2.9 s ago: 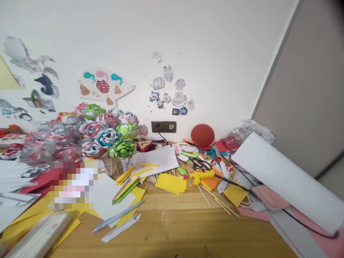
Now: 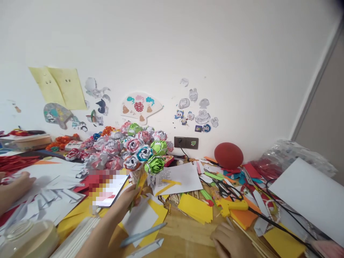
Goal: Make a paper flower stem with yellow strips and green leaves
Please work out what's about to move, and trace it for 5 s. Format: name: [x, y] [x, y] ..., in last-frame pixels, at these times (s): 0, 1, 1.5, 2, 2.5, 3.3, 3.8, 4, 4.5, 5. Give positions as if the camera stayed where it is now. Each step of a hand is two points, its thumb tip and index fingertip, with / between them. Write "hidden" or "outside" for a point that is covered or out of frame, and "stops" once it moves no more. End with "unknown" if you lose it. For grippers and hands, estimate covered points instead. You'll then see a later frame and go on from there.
bundle of yellow and green folded strips: [135, 191] [144, 189] [148, 189] [143, 188] [143, 191] [149, 198] [149, 199] stops
folded yellow paper strip: [167, 188] [162, 192] [152, 186] hidden hidden hidden hidden hidden hidden hidden
folded white paper strip: [146, 249] [146, 249] [146, 249] [146, 249] outside [155, 200] [154, 200] [154, 202] [156, 199] [156, 199]
light blue craft pen: [144, 234] [144, 234] [144, 234] [144, 234] [140, 251] [161, 231] stops

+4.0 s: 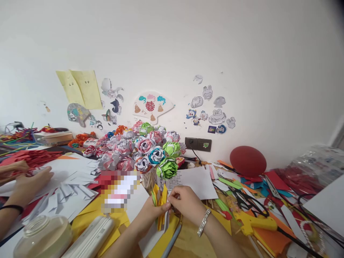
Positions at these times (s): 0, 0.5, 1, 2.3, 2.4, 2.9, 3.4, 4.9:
left hand: [173, 203]/[170, 204] [174, 206]/[170, 207] [174, 206]/[170, 203] [174, 219]/[171, 216] [175, 218]/[171, 215] [173, 203]/[174, 204] [173, 197]/[175, 207] [175, 207]/[175, 202]
right hand: [170, 198]/[169, 204] [173, 193]/[172, 198] [171, 194]/[169, 199] [175, 184]/[170, 187] [177, 181]/[172, 183] [176, 184]/[174, 188] [178, 196]/[177, 194] [174, 207]/[170, 193]

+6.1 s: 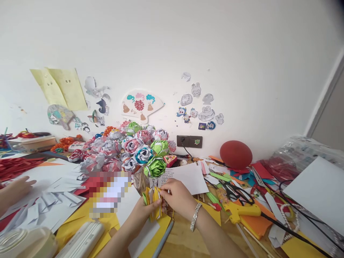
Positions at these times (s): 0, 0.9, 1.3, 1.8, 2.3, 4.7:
folded green paper leaf: [213, 199] [213, 199] [213, 199] [205, 183] [198, 170] hidden
left hand: [164, 198]/[163, 203] [168, 210]/[167, 207] [166, 210]/[164, 211] [163, 193]/[161, 195] [165, 194]/[162, 196] unknown
right hand: [161, 193]/[162, 201] [156, 209]/[158, 202] [154, 205]/[157, 195] [203, 184]/[205, 180] [199, 176]/[199, 176] [182, 202]/[177, 194]

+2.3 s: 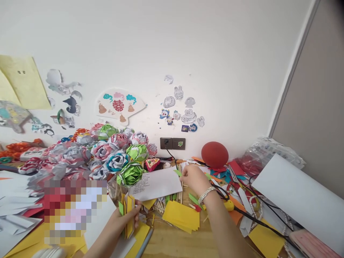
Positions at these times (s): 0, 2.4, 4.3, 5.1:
bundle of yellow and green folded strips: [127, 212] hidden [135, 226] [143, 220]
folded green paper leaf: [179, 173] hidden [153, 212] [155, 211]
right hand: [180, 180]/[180, 180] [161, 209]/[156, 201] [190, 203]/[189, 204] [149, 209]/[156, 212]

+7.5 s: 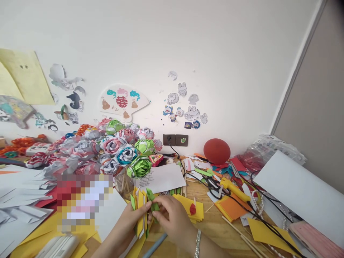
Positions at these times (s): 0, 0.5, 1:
right hand: [157, 213]/[151, 204] [154, 216]/[149, 214] [157, 215]/[154, 210]

